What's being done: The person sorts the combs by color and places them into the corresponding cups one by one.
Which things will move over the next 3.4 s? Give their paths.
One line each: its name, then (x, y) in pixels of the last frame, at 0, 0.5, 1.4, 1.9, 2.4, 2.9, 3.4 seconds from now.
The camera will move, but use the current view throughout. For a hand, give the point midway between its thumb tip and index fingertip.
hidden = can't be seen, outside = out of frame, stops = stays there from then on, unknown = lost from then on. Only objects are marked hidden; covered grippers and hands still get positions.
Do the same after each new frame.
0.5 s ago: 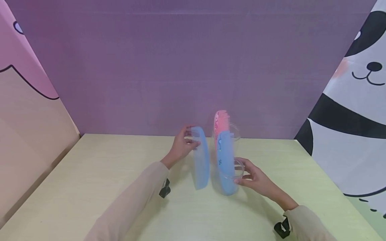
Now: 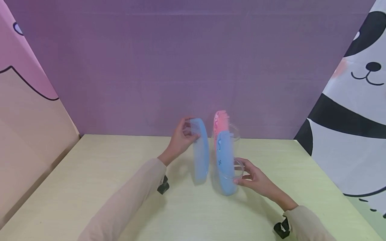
light blue comb: (201, 149) (202, 140) (206, 132) (219, 135) (226, 144) (229, 152) (229, 159)
left hand: (204, 127) (203, 118) (208, 109) (217, 112) (225, 120) (229, 130) (230, 136)

